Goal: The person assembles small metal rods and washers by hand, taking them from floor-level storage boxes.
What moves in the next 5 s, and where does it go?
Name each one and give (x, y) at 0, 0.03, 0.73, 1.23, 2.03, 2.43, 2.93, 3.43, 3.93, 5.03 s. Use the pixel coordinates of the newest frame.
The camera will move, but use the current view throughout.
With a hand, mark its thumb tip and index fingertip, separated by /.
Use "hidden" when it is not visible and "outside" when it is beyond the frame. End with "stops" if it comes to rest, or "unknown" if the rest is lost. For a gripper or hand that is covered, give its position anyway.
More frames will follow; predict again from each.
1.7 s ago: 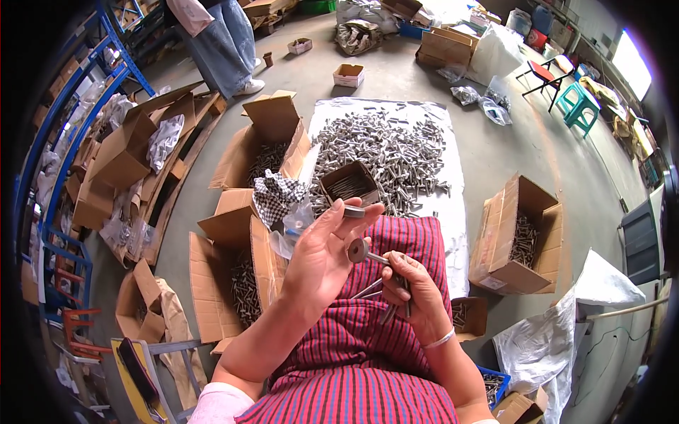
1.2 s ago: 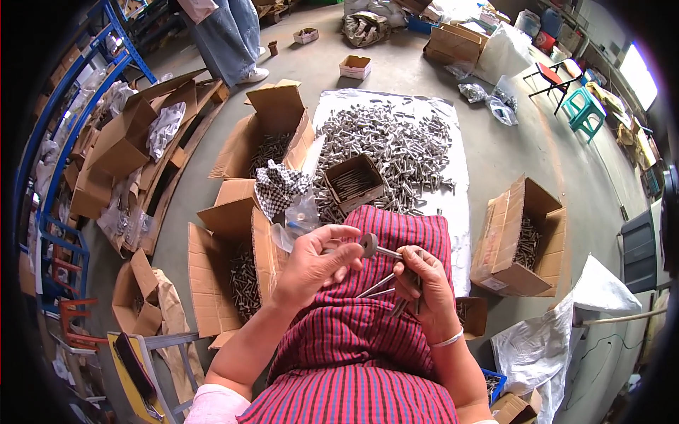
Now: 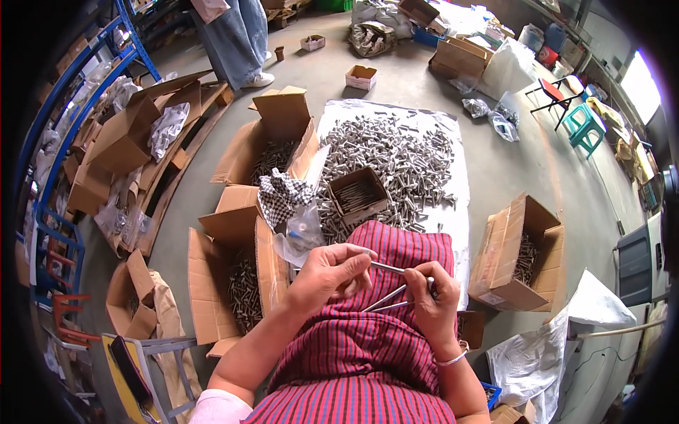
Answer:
thick round metal washer: (367, 259) (367, 259) (365, 255) hidden hidden hidden (360, 277) (459, 309) (440, 289) hidden
threaded metal rod: (392, 268) (391, 269) (392, 267) (455, 279) (399, 330) (359, 348) (387, 293) (493, 326) (470, 303) (339, 272)
bunch of metal rods: (432, 288) (432, 290) (432, 291) hidden hidden hidden (439, 319) (524, 341) (497, 325) hidden
left hand: (365, 258)/(374, 253) (364, 257)/(373, 255) (360, 249)/(373, 249) (429, 256)/(432, 258) (361, 310)/(373, 295) (312, 328)/(331, 309) (360, 284)/(374, 271) (461, 313)/(460, 293) (441, 280)/(443, 288) (292, 245)/(314, 246)
right hand: (407, 270)/(411, 280) (406, 271)/(412, 279) (404, 271)/(415, 275) (469, 283)/(474, 283) (414, 329)/(410, 328) (384, 360)/(385, 355) (414, 302)/(420, 311) (524, 343)/(520, 341) (480, 313)/(483, 313) (374, 278)/(376, 283)

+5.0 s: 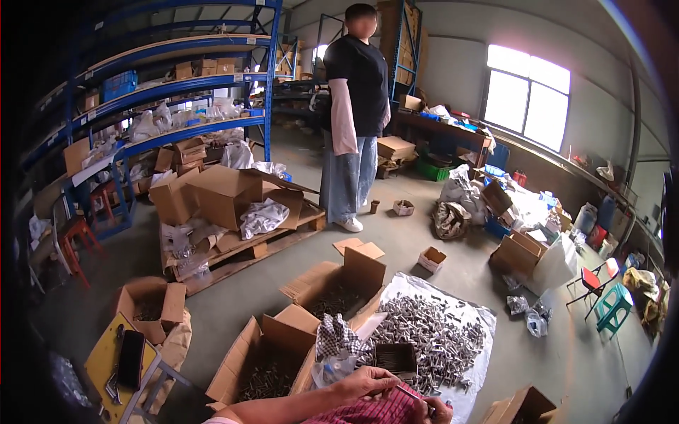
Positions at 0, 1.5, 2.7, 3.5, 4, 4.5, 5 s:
threaded metal rod: (410, 394) (498, 383) (450, 364) (447, 367) (453, 371) (431, 397) (431, 397)
bunch of metal rods: hidden hidden (461, 389) (456, 384) (450, 398) (449, 422) (459, 397)
left hand: (397, 378)/(402, 382) (479, 377)/(479, 379) (436, 359)/(439, 360) (430, 365)/(431, 366) (428, 367)/(429, 369) (428, 371)/(430, 374) (446, 400)/(447, 401)
right hand: (424, 400)/(422, 403) (491, 396)/(490, 396) (450, 379)/(450, 385) (446, 376)/(448, 379) (462, 379)/(457, 383) (451, 406)/(446, 402) (474, 378)/(469, 379)

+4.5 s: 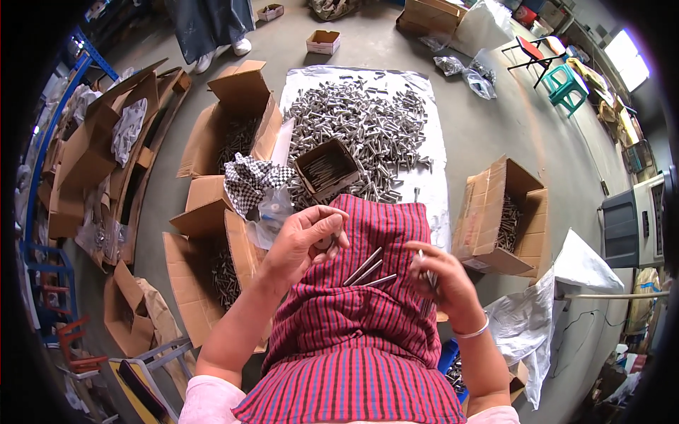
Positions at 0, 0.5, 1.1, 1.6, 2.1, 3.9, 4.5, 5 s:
thick round metal washer: hidden hidden hidden (345, 227) (340, 233) (358, 231) (333, 216) (329, 209)
thick round metal washer: (324, 243) hidden hidden (329, 253) (329, 255) hidden (330, 239) (339, 229)
threaded metal rod: hidden (417, 251) (406, 231) (377, 235) (379, 242) (387, 240) (398, 236) (374, 240)
bunch of metal rods: (429, 286) (424, 252) (440, 231) (437, 255) (434, 264) (436, 262) (446, 259) (414, 267)
left hand: (336, 215)/(346, 217) (400, 262)/(405, 258) (379, 253)/(385, 249) (335, 217)/(352, 230) (337, 216)/(352, 232) (357, 234)/(362, 226) (323, 206)/(343, 219) (315, 201)/(338, 208)
right hand: (418, 257)/(408, 246) (439, 201)/(428, 205) (425, 208)/(421, 212) (405, 244)/(403, 239) (400, 252)/(403, 243) (411, 241)/(411, 252) (413, 246)/(418, 236) (387, 252)/(391, 243)

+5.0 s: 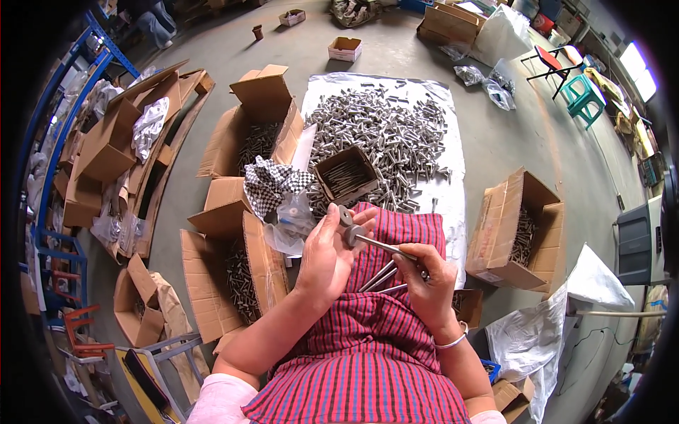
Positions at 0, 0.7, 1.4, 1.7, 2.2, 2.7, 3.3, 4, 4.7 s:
thick round metal washer: (345, 216) (354, 224) (359, 231) (361, 234) (364, 239) (366, 241) (364, 241) (372, 236) (379, 241)
thick round metal washer: (353, 235) (379, 238) (366, 250) (360, 255) (350, 264) hidden hidden hidden (349, 244)
threaded metal rod: (386, 247) (395, 253) (383, 258) (385, 263) (409, 242) (408, 249) (393, 249) (404, 246) (408, 247)
bunch of metal rods: (423, 275) (420, 288) (424, 269) (411, 285) (449, 273) (460, 271) (415, 278) (421, 274) (424, 276)
left hand: (332, 208)/(353, 216) (341, 216)/(364, 214) (377, 245)/(385, 250) (375, 265)/(382, 253) (353, 239)/(371, 232) (357, 246)/(371, 233) (360, 242)/(369, 225) (363, 247)/(372, 234) (368, 248)/(378, 229)
right hand: (398, 258)/(402, 251) (423, 242)/(412, 246) (411, 235)/(402, 245) (392, 242)/(386, 249) (434, 244)/(434, 240) (426, 254)/(431, 245) (424, 244)/(415, 271) (436, 239)/(427, 271) (437, 239)/(429, 270)

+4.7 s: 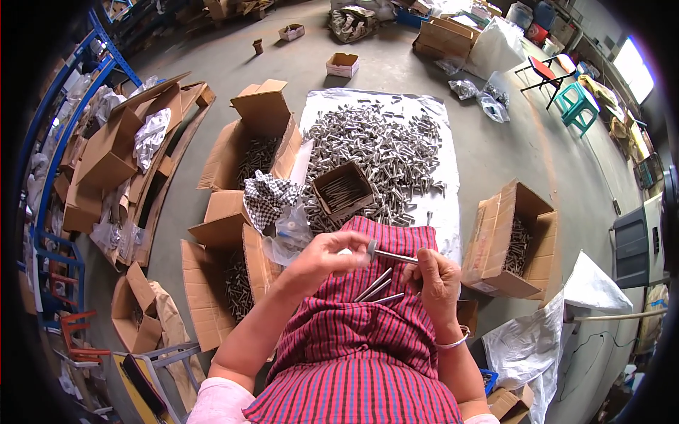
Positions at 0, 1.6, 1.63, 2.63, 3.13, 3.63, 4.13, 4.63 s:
threaded metal rod: (399, 257) (398, 256) (399, 255) (391, 255) (389, 256) stops
left hand: (362, 257)/(372, 240) (371, 256)/(379, 240) (370, 252)/(378, 238) (376, 264)/(381, 241) (372, 259)/(379, 245) (374, 255)/(377, 248) (380, 271)/(387, 246) (378, 273)/(385, 243)
right hand: (425, 249)/(419, 277) (420, 246)/(408, 275) (420, 245)/(408, 275) (412, 247)/(403, 275) (410, 248)/(401, 275) stops

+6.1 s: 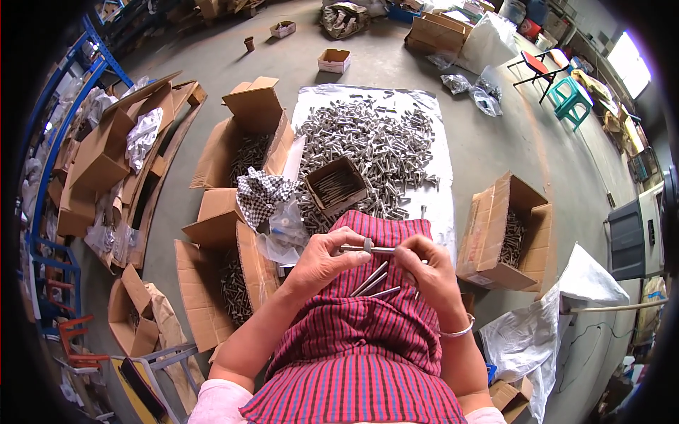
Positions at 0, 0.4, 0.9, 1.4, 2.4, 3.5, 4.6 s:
thick round metal washer: (368, 247) (367, 246) (374, 243) (329, 286) (378, 267) (374, 259) (376, 251)
thick round metal washer: (336, 251) (335, 251) (342, 247) (344, 255) (348, 270) (343, 259) (353, 254)
threaded metal rod: (376, 250) (376, 248) (382, 247) (342, 287) (386, 269) (380, 262) (394, 250)
bunch of metal rods: (418, 278) (412, 287) (420, 284) (384, 332) (424, 306) (409, 296) (419, 286)
left hand: (367, 257)/(369, 250) (367, 265)/(368, 247) (370, 259)/(369, 242) (327, 305)/(332, 282) (376, 284)/(378, 263) (367, 276)/(371, 252) (384, 264)/(377, 241)
right hand: (407, 239)/(401, 260) (395, 244)/(399, 264) (401, 238)/(400, 256) (374, 279)/(370, 287) (408, 266)/(405, 253) (399, 248)/(393, 247) (410, 240)/(407, 233)

